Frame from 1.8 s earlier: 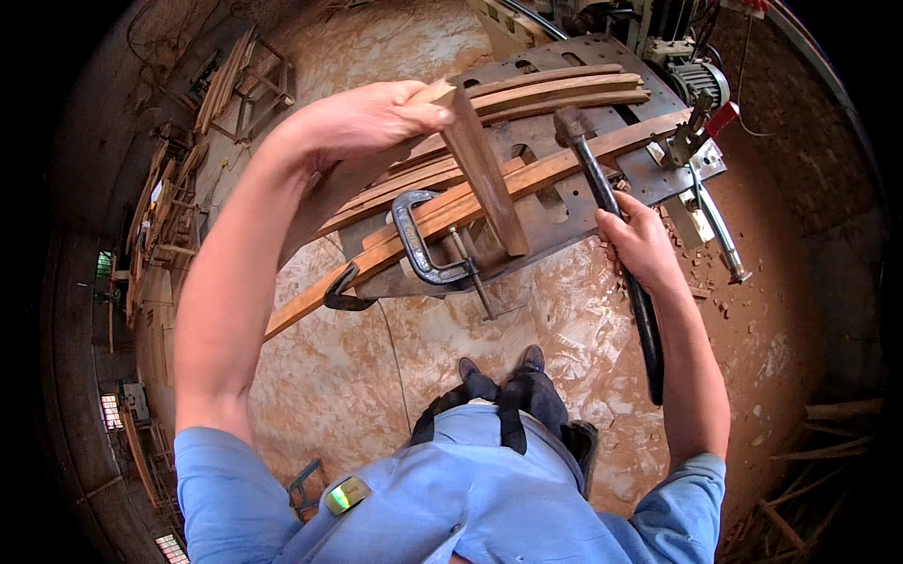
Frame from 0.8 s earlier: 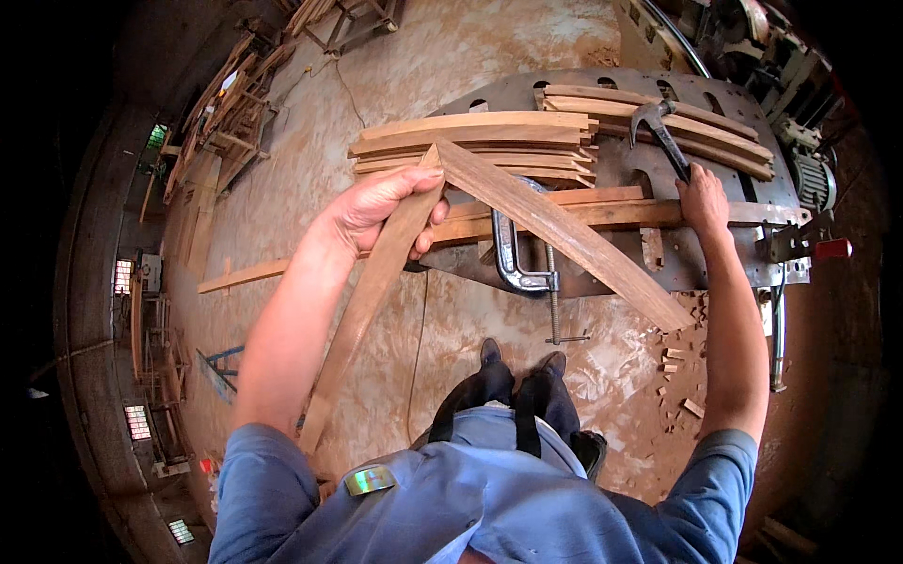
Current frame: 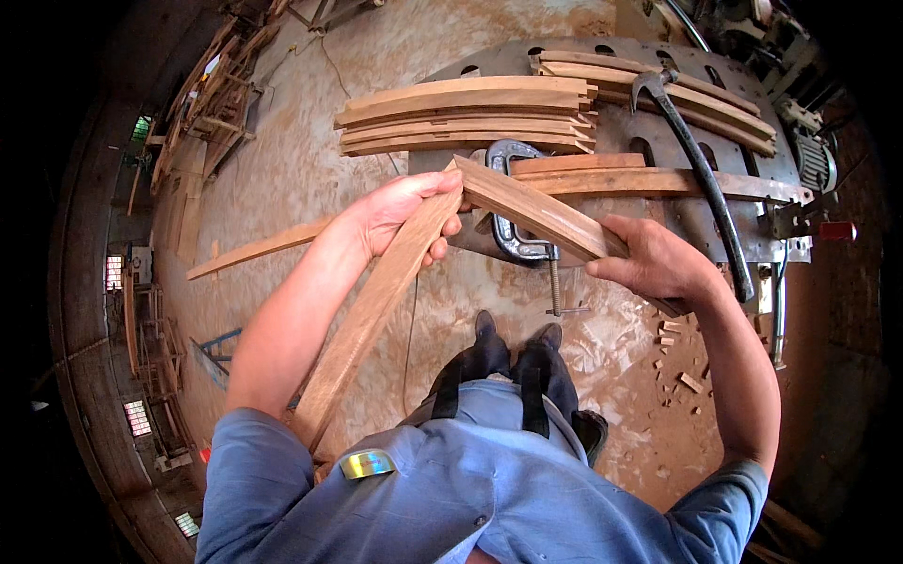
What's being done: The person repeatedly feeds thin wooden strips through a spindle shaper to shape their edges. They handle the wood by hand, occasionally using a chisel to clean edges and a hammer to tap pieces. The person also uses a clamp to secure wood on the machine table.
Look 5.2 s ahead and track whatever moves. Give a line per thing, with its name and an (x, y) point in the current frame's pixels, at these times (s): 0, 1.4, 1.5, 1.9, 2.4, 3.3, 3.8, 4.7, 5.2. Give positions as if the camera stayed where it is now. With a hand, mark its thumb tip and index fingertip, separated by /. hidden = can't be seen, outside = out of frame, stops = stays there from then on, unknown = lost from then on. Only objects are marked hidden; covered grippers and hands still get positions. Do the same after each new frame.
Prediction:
curved wooden strip with tenon: (374, 303) (478, 331) (476, 333) (427, 341) (441, 335) (452, 328) (469, 334) (408, 392) (405, 392)
straight grooved wooden rail: (564, 228) (544, 369) (544, 369) (564, 373) (569, 370) (565, 369) (574, 322) (548, 358) (546, 365)
left hand: (452, 176)/(464, 199) (508, 352)/(486, 324) (507, 362)/(486, 324) (507, 391)/(497, 335) (508, 386)/(516, 349) (490, 393)/(502, 362) (509, 364)/(504, 317) (478, 320)/(492, 322) (479, 315)/(486, 323)
right hand: (592, 271)/(606, 245) (540, 406)/(559, 393) (540, 407)/(564, 390) (548, 397)/(576, 365) (571, 377)/(591, 345) (585, 362)/(591, 342) (592, 357)/(627, 298) (530, 370)/(557, 367) (523, 365)/(548, 376)

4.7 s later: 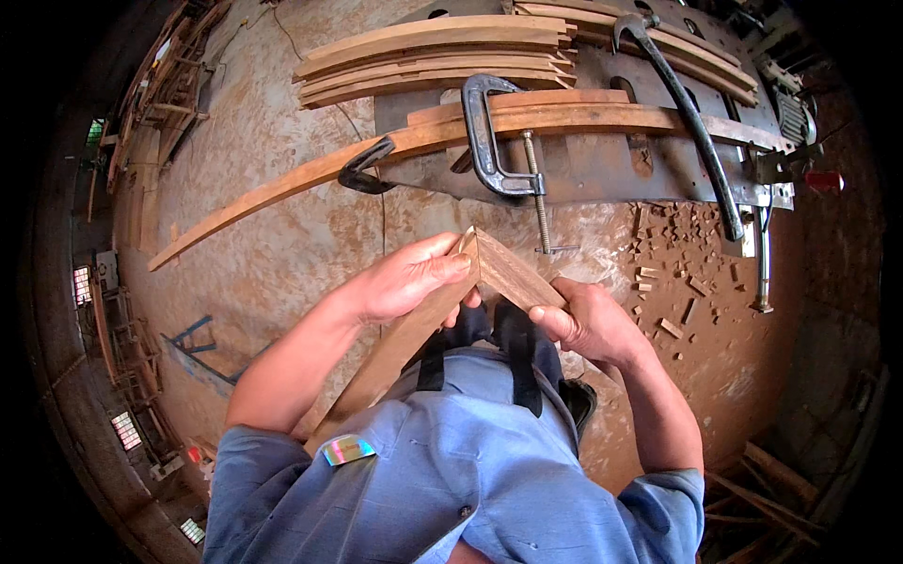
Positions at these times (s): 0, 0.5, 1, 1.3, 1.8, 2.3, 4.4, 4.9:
curved wooden strip with tenon: (395, 350) (391, 351) (388, 311) (376, 283) (385, 286) (390, 308) (405, 321) (400, 321)
straight grooved wooden rail: (543, 299) (542, 306) (573, 277) (584, 264) (570, 265) (543, 257) (546, 272) (550, 273)
left hand: (467, 259)/(481, 263) (466, 256)/(472, 266) (449, 204)/(453, 216) (439, 177)/(446, 196) (454, 188)/(455, 200) (468, 231)/(473, 228) (483, 249)/(482, 246) (470, 234)/(472, 249)
right hand: (527, 312)/(552, 310) (520, 307)/(542, 320) (524, 278)/(558, 257) (528, 236)/(538, 227) (519, 248)/(540, 231) (527, 279)/(557, 258) (537, 292)/(566, 270) (534, 290)/(556, 275)

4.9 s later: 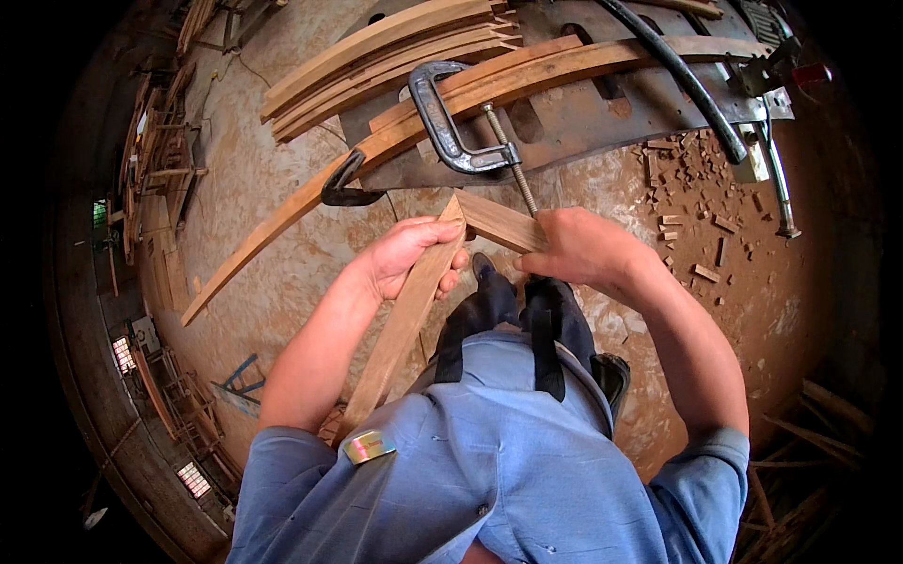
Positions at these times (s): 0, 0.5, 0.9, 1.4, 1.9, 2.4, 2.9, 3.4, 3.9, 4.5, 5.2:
curved wooden strip with tenon: (404, 321) (403, 320) (403, 317) (467, 253) (450, 289) (447, 271) (439, 251) (434, 218) (410, 228) (400, 231) (518, 312)
straight grooved wooden rail: (543, 243) (544, 241) (537, 238) (553, 241) (570, 254) (582, 252) (581, 233) (566, 205) (597, 215) (619, 256) (603, 552)
left hand: (453, 222)/(459, 236) (455, 220)/(461, 235) (459, 224)/(460, 231) (493, 270)/(484, 231) (499, 297)/(494, 255) (483, 293)/(468, 247) (475, 274)/(451, 242) (466, 250)/(459, 229) (438, 254)/(437, 229) (421, 238)/(419, 217) (498, 325)/(491, 318)
right hand: (528, 264)/(552, 243) (525, 261)/(552, 243) (527, 261)/(554, 236) (543, 262)/(557, 225) (558, 257)/(569, 228) (566, 261)/(586, 237) (551, 250)/(581, 217) (530, 243)/(564, 211) (583, 209)/(575, 205) (640, 224)/(621, 221) (611, 551)/(607, 538)

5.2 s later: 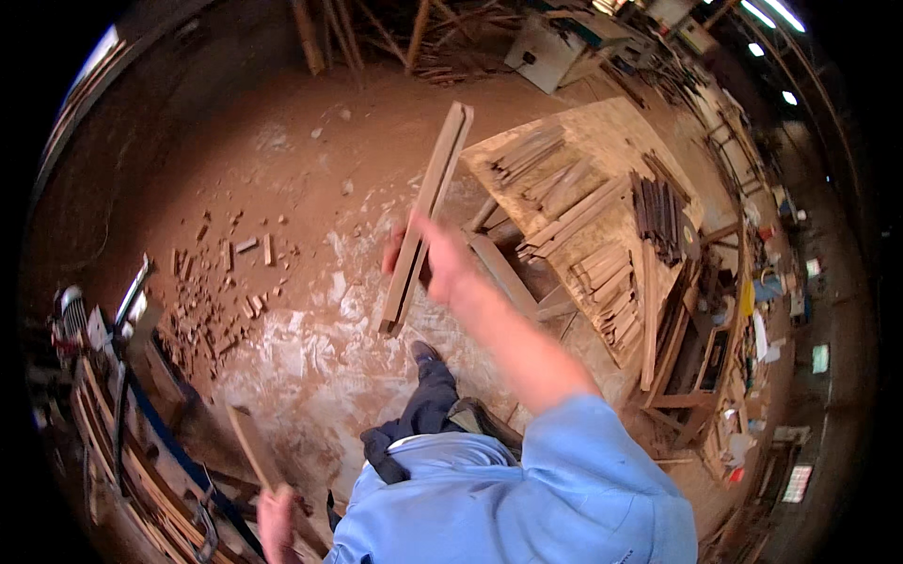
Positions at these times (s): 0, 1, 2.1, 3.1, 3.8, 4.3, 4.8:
claw hammer with black handle: (120, 430) (120, 430) (120, 430) (120, 430) (120, 430) (126, 450) (129, 448)
curved wooden strip with tenon: (271, 477) (296, 325) (315, 341) outside outside outside outside
straight grooved wooden rail: (425, 219) (531, 164) hidden hidden hidden hidden hidden
left hand: (287, 486)/(291, 490) (324, 344)/(315, 343) (199, 318)/(210, 314) outside outside outside (169, 480)/(146, 484)
right hand: (413, 213)/(401, 237) (521, 152)/(529, 170) (449, 380)/(447, 356) (270, 487)/(249, 474) (201, 430)/(194, 418) (138, 418)/(127, 406) (128, 401)/(117, 394)

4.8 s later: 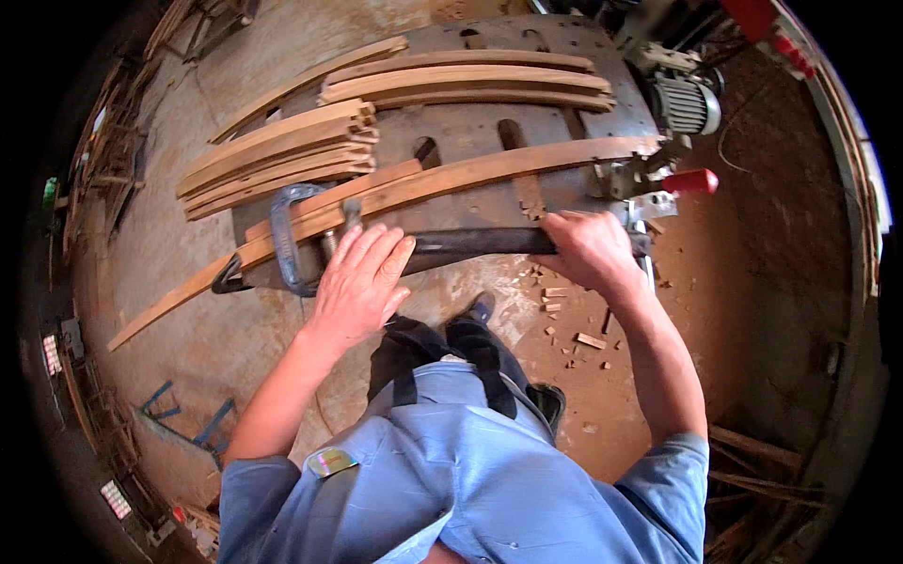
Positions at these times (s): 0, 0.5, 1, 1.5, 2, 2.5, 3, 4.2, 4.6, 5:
claw hammer with black handle: (473, 243) (484, 226) (482, 216) (516, 190) stops
curved wooden strip with tenon: (466, 76) (466, 76) (466, 76) (475, 79) (503, 28) (484, 96) (544, 142) (561, 139) stops
metal sliding machine table: (454, 144) (454, 144) (454, 144) (454, 144) (454, 144) (454, 144) (454, 144) (489, 142) (483, 140) (481, 131)
left hand: (398, 291)/(405, 244) (436, 261)/(438, 229) (436, 184)/(433, 157) (445, 89)/(442, 70) (529, 53)/(514, 47) (406, 87)/(436, 53) (544, 151)/(532, 133) (534, 169)/(543, 127) (529, 169)/(543, 125) (526, 164)/(542, 122)
right hand: (537, 261)/(560, 236) (536, 220)/(532, 194) (531, 215)/(534, 185) (534, 246)/(543, 228) (548, 171)/(586, 118) (550, 130)/(554, 98) (550, 184)/(556, 157) (565, 225)/(545, 242) (567, 210)/(544, 212) (559, 207)/(539, 212)

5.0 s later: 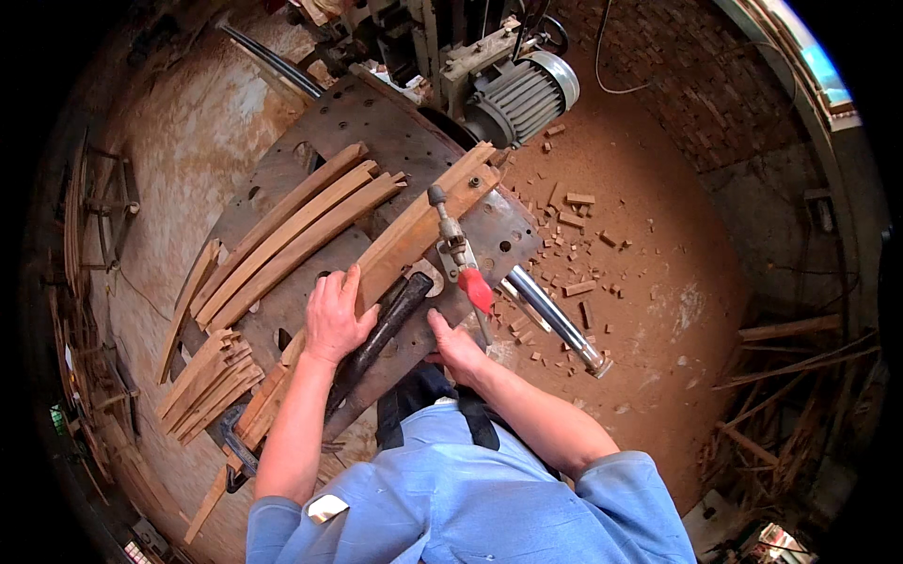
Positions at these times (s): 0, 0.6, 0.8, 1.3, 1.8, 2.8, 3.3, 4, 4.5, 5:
curved wooden strip with tenon: (384, 251) (383, 247) (383, 247) (376, 246) (286, 262) (219, 306) (205, 292) (186, 301) stops
metal sliding machine table: (341, 254) (333, 236) (333, 233) (323, 227) (330, 232) (329, 272) (339, 286) (349, 291) (357, 292) (351, 285)
left hand: (370, 309)/(355, 266) (366, 303)/(351, 264) (367, 301)/(353, 262) (369, 288)/(343, 247) (292, 284)/(267, 259) (198, 363)/(177, 351) (191, 342)/(171, 326) (176, 345)/(164, 329) (180, 319)/(168, 302) (265, 245)/(262, 231)
right hand: (429, 311)/(422, 313) (422, 303)/(413, 310) (421, 300)/(412, 309) (420, 290)/(411, 300) (428, 289)/(411, 293) (446, 301)/(434, 301) (455, 309)/(442, 310) (461, 309)/(445, 314) (464, 307)/(447, 312) (456, 310)/(442, 315)

